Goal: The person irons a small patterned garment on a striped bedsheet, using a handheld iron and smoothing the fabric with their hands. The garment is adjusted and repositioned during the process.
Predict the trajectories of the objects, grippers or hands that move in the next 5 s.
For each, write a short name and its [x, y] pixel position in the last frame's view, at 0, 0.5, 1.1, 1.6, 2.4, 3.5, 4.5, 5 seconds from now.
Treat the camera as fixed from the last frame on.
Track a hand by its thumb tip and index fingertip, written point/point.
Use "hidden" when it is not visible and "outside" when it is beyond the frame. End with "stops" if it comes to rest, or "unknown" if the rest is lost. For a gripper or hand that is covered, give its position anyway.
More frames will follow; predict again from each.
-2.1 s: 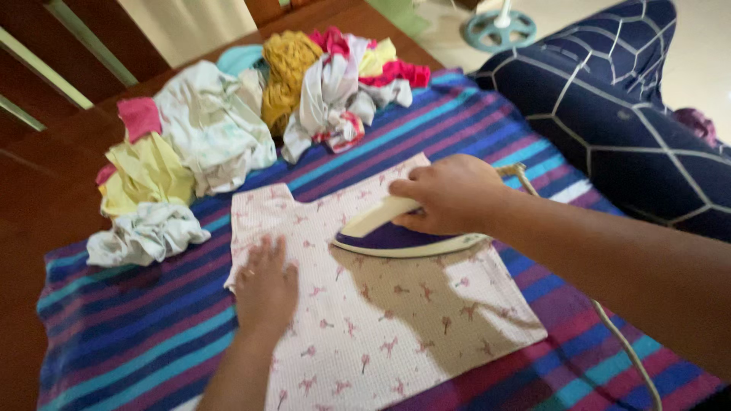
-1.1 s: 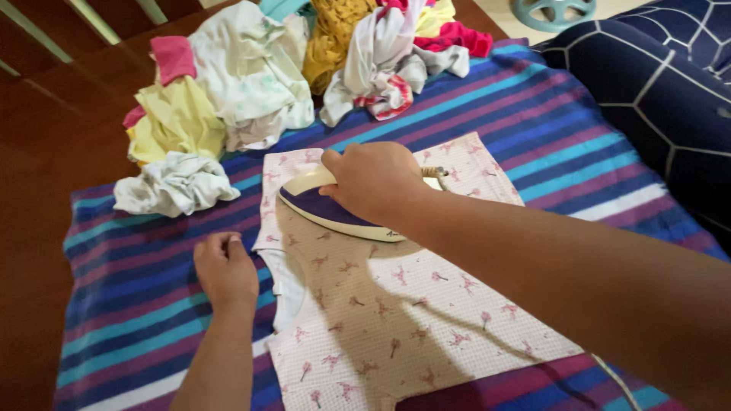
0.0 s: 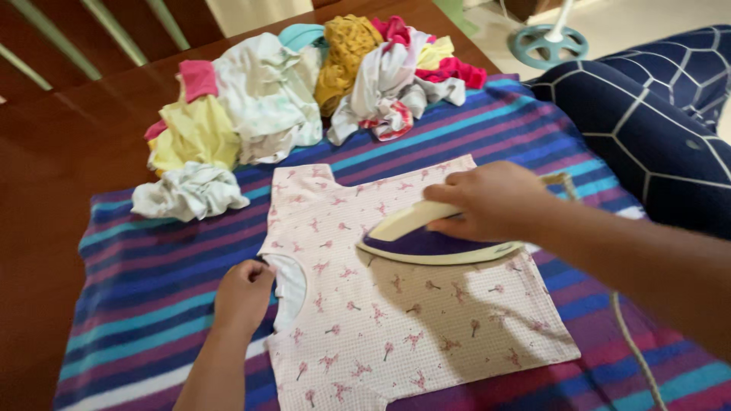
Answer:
purple and white iron: [440, 236] [363, 250] [357, 215] [338, 202] [345, 211] [498, 110] [589, 121] [590, 136]
small pink patterned shirt: [405, 285] [405, 285] [405, 285] [399, 284] [396, 289] [396, 280] [392, 273] [394, 280]
left hand: [272, 270]/[266, 277] [268, 290]/[267, 294] [251, 234]/[246, 238] [256, 194]/[252, 196] [257, 211]/[250, 204] [266, 226]/[260, 226] [269, 229]/[259, 221] [276, 205]/[264, 209]
right hand: [435, 230]/[429, 201] [340, 238]/[354, 213] [331, 200]/[345, 177] [318, 186]/[332, 164] [332, 208]/[328, 182] [508, 103]/[529, 81] [575, 180]/[614, 169] [434, 202]/[427, 184]

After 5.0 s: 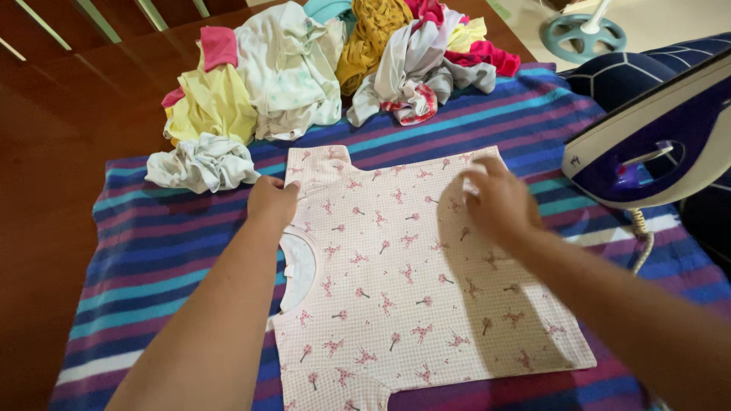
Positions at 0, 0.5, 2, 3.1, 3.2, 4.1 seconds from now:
small pink patterned shirt: [413, 272] [411, 267] [412, 276] [426, 271] [423, 269] [435, 270]
left hand: [298, 184]/[285, 187] [266, 164]/[272, 164] [287, 386]/[273, 374] [347, 409]/[341, 407] outside/[344, 410] outside
right hand: [470, 195]/[463, 174] [464, 148]/[462, 145] [563, 348]/[536, 330] [587, 354]/[571, 344] [592, 355]/[576, 345] [606, 383]/[593, 365]

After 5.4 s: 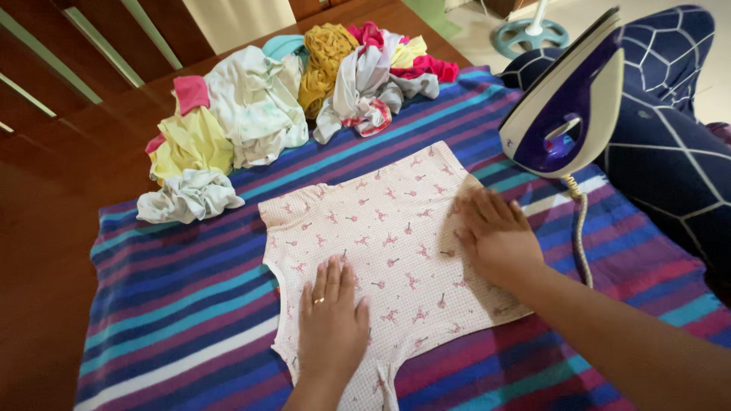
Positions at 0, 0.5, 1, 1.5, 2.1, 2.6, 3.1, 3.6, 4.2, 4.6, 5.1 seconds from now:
small pink patterned shirt: [383, 260] [383, 260] [383, 260] [399, 254] [398, 254] [392, 262] [388, 254] [395, 259] stops
left hand: [364, 302]/[344, 265] [362, 270]/[343, 233] [376, 240]/[365, 209] [371, 235]/[359, 205] [311, 198]/[324, 184] [287, 193]/[287, 190] [298, 167]/[304, 163] [272, 164]/[259, 145] [305, 223]/[286, 195] [354, 295]/[332, 260] [374, 345]/[342, 304]
right hand: [460, 232]/[457, 198] [452, 208]/[452, 195] [437, 185]/[436, 158] [447, 146]/[447, 137] [401, 174]/[395, 149] [400, 172]/[396, 149] [398, 172]/[395, 149] [401, 174]/[395, 148] [390, 188]/[391, 165] [381, 279]/[368, 243] [464, 266]/[465, 227]

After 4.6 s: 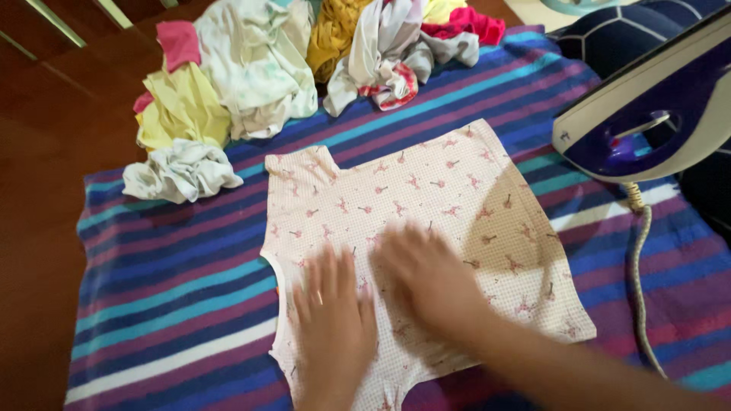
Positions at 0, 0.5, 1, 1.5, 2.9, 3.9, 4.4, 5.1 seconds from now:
purple and white iron: [645, 108] [645, 108] [645, 108] [572, 121] outside outside [493, 350] [371, 365]
small pink patterned shirt: [417, 257] [417, 257] [417, 257] [417, 257] [393, 266] stops
left hand: [365, 297]/[342, 257] [384, 352]/[352, 305] [410, 355]/[372, 305] [405, 359]/[365, 315] outside outside outside [296, 410]/[262, 381]
right hand: [397, 284]/[385, 242] [494, 278]/[499, 233] [624, 224]/[712, 192] [592, 145]/[620, 129] outside/[337, 405] outside [486, 354]/[453, 302] [346, 369]/[336, 322]

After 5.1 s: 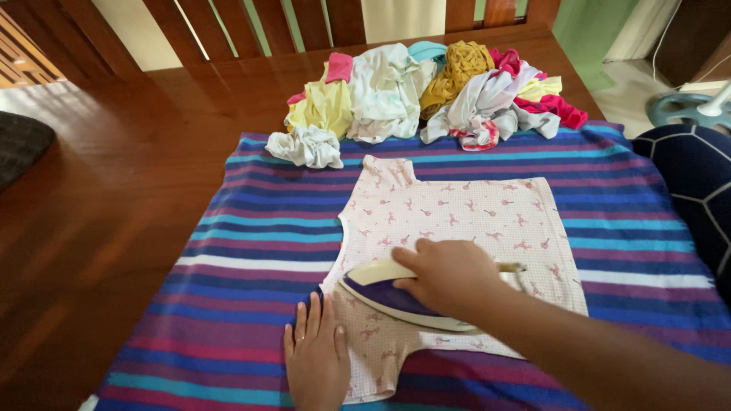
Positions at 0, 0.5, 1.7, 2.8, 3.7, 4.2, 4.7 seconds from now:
purple and white iron: [413, 297] [540, 294] [480, 219] [406, 168] [394, 174] [503, 193] [499, 202]
left hand: [340, 327]/[323, 296] [392, 300]/[377, 265] [383, 191]/[368, 170] [349, 165]/[351, 170] [362, 197]/[353, 199] [360, 201]/[354, 209] [352, 193]/[349, 202]
right hand: [397, 287]/[399, 258] [526, 274]/[532, 243] [476, 213]/[474, 189] [395, 153]/[408, 140] [383, 161]/[395, 146] [490, 179]/[496, 157] [493, 195]/[491, 167]

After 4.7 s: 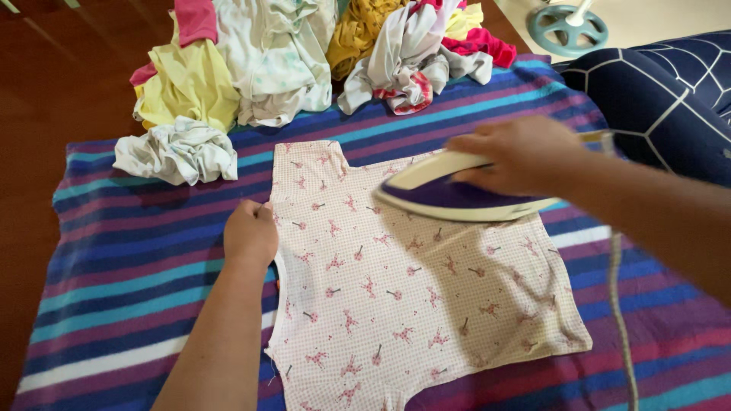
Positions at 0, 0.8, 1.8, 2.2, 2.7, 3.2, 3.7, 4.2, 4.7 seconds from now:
purple and white iron: [466, 191] [364, 223] [490, 206] [416, 280] [514, 304] [490, 342] [570, 339] [463, 359] [604, 316]
left hand: [268, 204]/[266, 215] [259, 206]/[255, 216] [365, 329]/[343, 289] [374, 359]/[344, 313] [364, 377]/[338, 329] [355, 388]/[324, 345] [356, 390]/[326, 350] [344, 382]/[312, 347] [344, 382]/[312, 341]
right hand: [460, 184]/[447, 146] [352, 216]/[344, 185] [468, 187]/[466, 157] [400, 268]/[398, 230] [505, 296]/[483, 247] [474, 340]/[449, 288] [577, 336]/[535, 289] [444, 359]/[431, 312] [585, 292]/[585, 259]

